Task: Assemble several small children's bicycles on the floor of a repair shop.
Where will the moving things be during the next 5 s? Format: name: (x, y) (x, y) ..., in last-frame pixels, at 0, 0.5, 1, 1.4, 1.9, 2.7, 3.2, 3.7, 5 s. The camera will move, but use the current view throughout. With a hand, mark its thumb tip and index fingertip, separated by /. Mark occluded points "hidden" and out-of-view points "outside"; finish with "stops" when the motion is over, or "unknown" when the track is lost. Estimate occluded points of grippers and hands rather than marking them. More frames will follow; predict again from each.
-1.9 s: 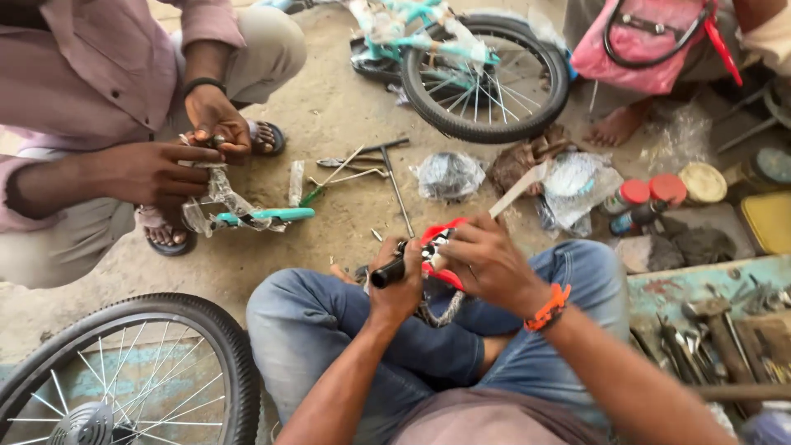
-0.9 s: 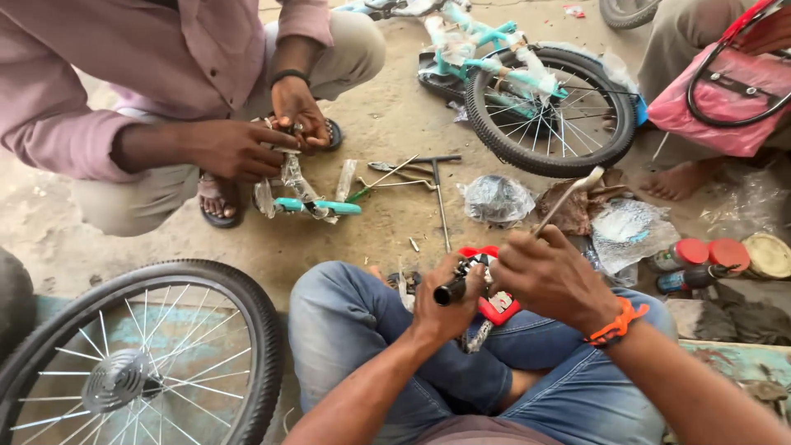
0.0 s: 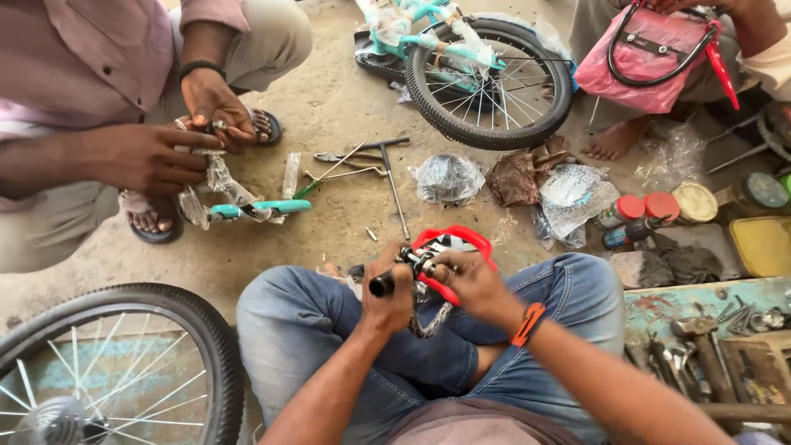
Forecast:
red backrest with black seat post: (435, 262) (423, 271) (426, 284) (423, 266) (432, 260) (426, 264) (436, 254) (441, 258) (421, 254)
steel wrench: (460, 260) (461, 212) (486, 186) (443, 267) (448, 262) (498, 195) (441, 267) (444, 273) (459, 231)
left hand: (413, 268)/(412, 255) (414, 253)/(409, 258) (415, 253)/(408, 261) (416, 250)/(410, 257) (422, 252)/(418, 252) (417, 251)/(417, 255) (420, 254)/(417, 251) stops
right hand: (441, 280)/(437, 269) (438, 262)/(429, 252) (442, 269)/(436, 256) (445, 272)/(440, 264) (448, 268)/(441, 260) (451, 271)/(445, 259) (452, 278)/(445, 267) (454, 274)/(446, 265) (449, 275)/(445, 259)

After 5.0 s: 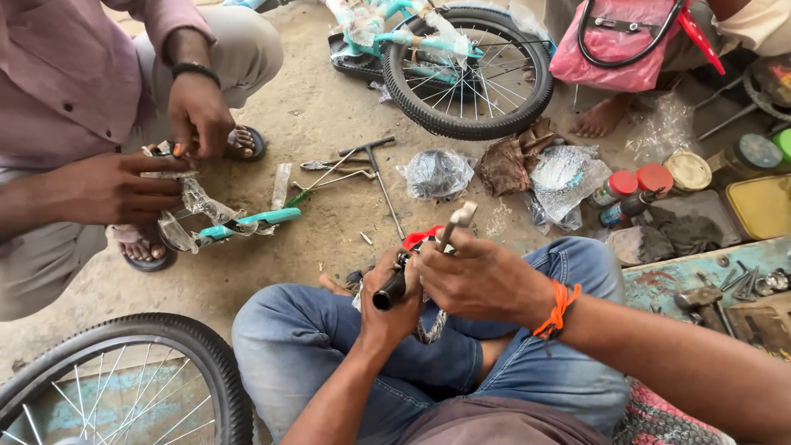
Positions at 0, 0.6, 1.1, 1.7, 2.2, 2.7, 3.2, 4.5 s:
red backrest with black seat post: (413, 257) (417, 264) (422, 262) (438, 258) (420, 259) (427, 263) stops
steel wrench: (449, 232) (456, 189) (467, 191) (443, 275) (456, 218) (507, 209) (474, 256) (492, 192)
left hand: (416, 260)/(413, 259) (417, 262)/(416, 261) (434, 288)/(417, 260) (432, 286)/(415, 266) (435, 292)/(410, 270) (436, 299)/(413, 269) (434, 299)/(416, 272) (437, 293)/(414, 268)
right hand: (441, 278)/(436, 261) (445, 270)/(443, 260) (454, 281)/(456, 271) (444, 284)/(435, 275) (444, 286)/(438, 269) (453, 284)/(448, 275) (449, 290)/(442, 282) (451, 275)/(438, 268)

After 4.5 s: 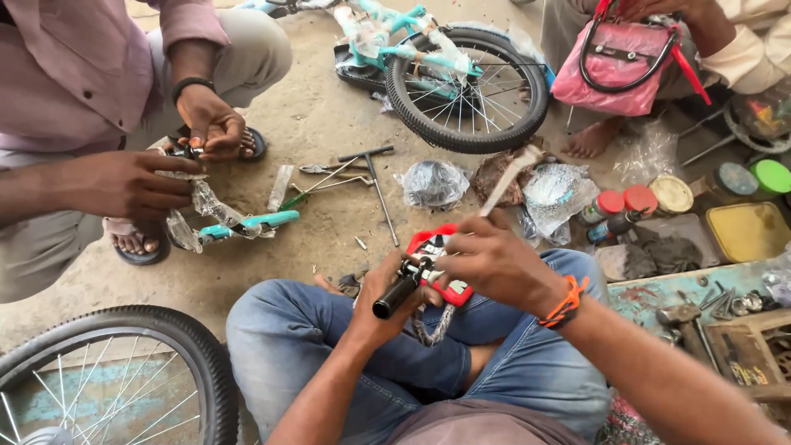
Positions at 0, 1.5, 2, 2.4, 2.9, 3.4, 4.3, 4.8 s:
red backrest with black seat post: (426, 265) (414, 263) (424, 263) (403, 283) (424, 252) (400, 265) (353, 227) (356, 231)
steel wrench: (497, 195) (451, 208) (450, 261) (458, 192) (417, 269) (476, 214) (590, 245) hidden
left hand: (437, 292)/(416, 267) (431, 289)/(413, 264) (431, 287)/(407, 267) (425, 292)/(409, 273) (406, 295)/(396, 269) (403, 295)/(392, 271) (321, 246)/(299, 252) (386, 270)/(367, 245)
right hand: (453, 275)/(440, 267) (443, 282)/(438, 269) (427, 279)/(436, 261) (440, 268)/(446, 258) (420, 285)/(420, 278) (428, 283)/(426, 273) (570, 250)/(586, 247) (415, 273)/(411, 260)

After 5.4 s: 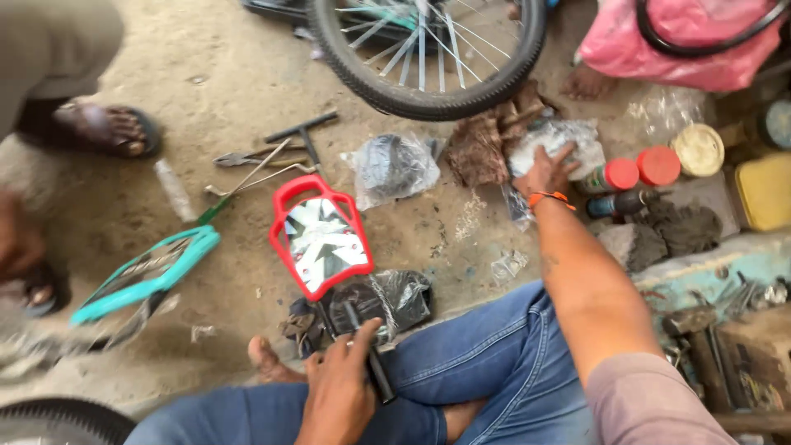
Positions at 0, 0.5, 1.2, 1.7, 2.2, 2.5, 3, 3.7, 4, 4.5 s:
teal saddle in bubble wrap: (556, 151) (505, 233) outside outside outside outside outside outside outside outside
left hand: (383, 385)/(369, 320) (398, 357)/(366, 304) outside outside outside outside outside outside outside outside
right hand: (519, 188)/(539, 153) (522, 256)/(545, 235) outside outside outside outside outside outside outside outside

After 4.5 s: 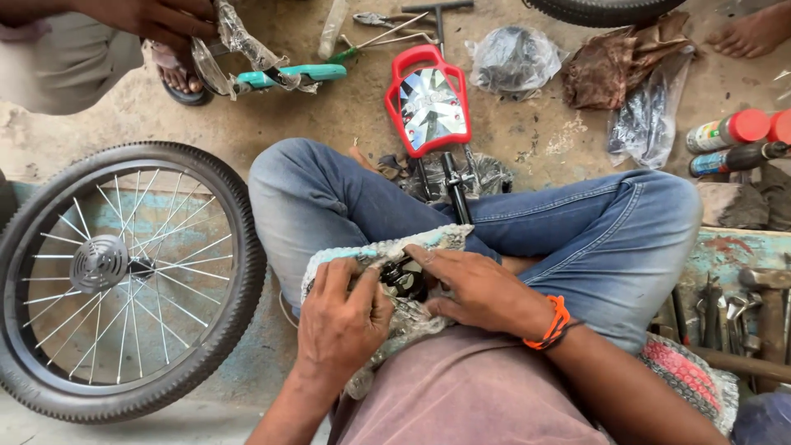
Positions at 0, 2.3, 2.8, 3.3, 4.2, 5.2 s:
teal saddle in bubble wrap: (389, 282) (323, 214) (362, 210) (353, 218) (361, 251) (362, 245)
long green-handled screwdriver: (377, 36) (393, 66) (435, 296) (357, 265) (512, 269) (528, 414)
left hand: (378, 290)/(373, 262) (354, 291)/(347, 244) (372, 278)/(342, 194) (282, 219)/(296, 189) (303, 279)/(287, 255) (320, 246)/(315, 259)
right hand: (426, 307)/(409, 241) (455, 121)/(435, 95) (548, 313)/(493, 274) (476, 289)/(417, 242) (580, 290)/(551, 239) (537, 320)/(540, 309)

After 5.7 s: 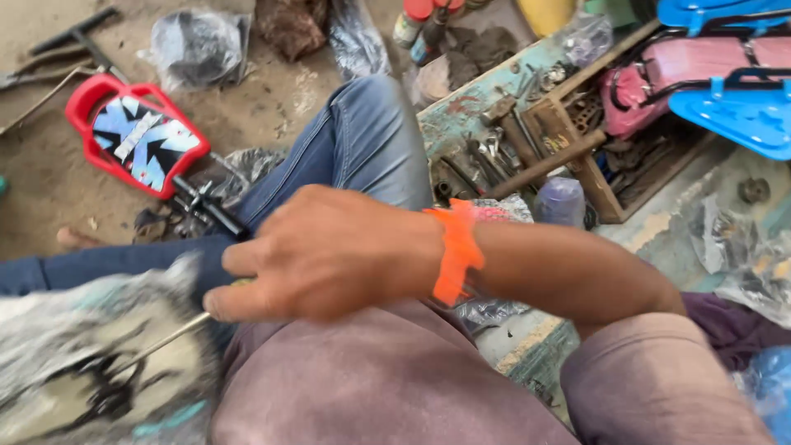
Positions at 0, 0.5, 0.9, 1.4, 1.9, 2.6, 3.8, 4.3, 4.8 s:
teal saddle in bubble wrap: (19, 387) outside (43, 275) (18, 229) stops
long green-handled screwdriver: (192, 326) (483, 129) (519, 214) (435, 243) (249, 308) (29, 344) (183, 363) (293, 305) (369, 221)
red-and-black saddle in bubble wrap: hidden (509, 272) (506, 259) (541, 156) (109, 426) (54, 442) (84, 418) (104, 417) (102, 419)
right hand: (270, 300)/(226, 300) (506, 176)/(515, 167) (529, 259)/(541, 241) (544, 274)/(543, 238) (233, 347)/(237, 336) (147, 358)/(121, 334) (285, 340)/(209, 340) (330, 308)/(319, 291) (426, 214)/(406, 198)

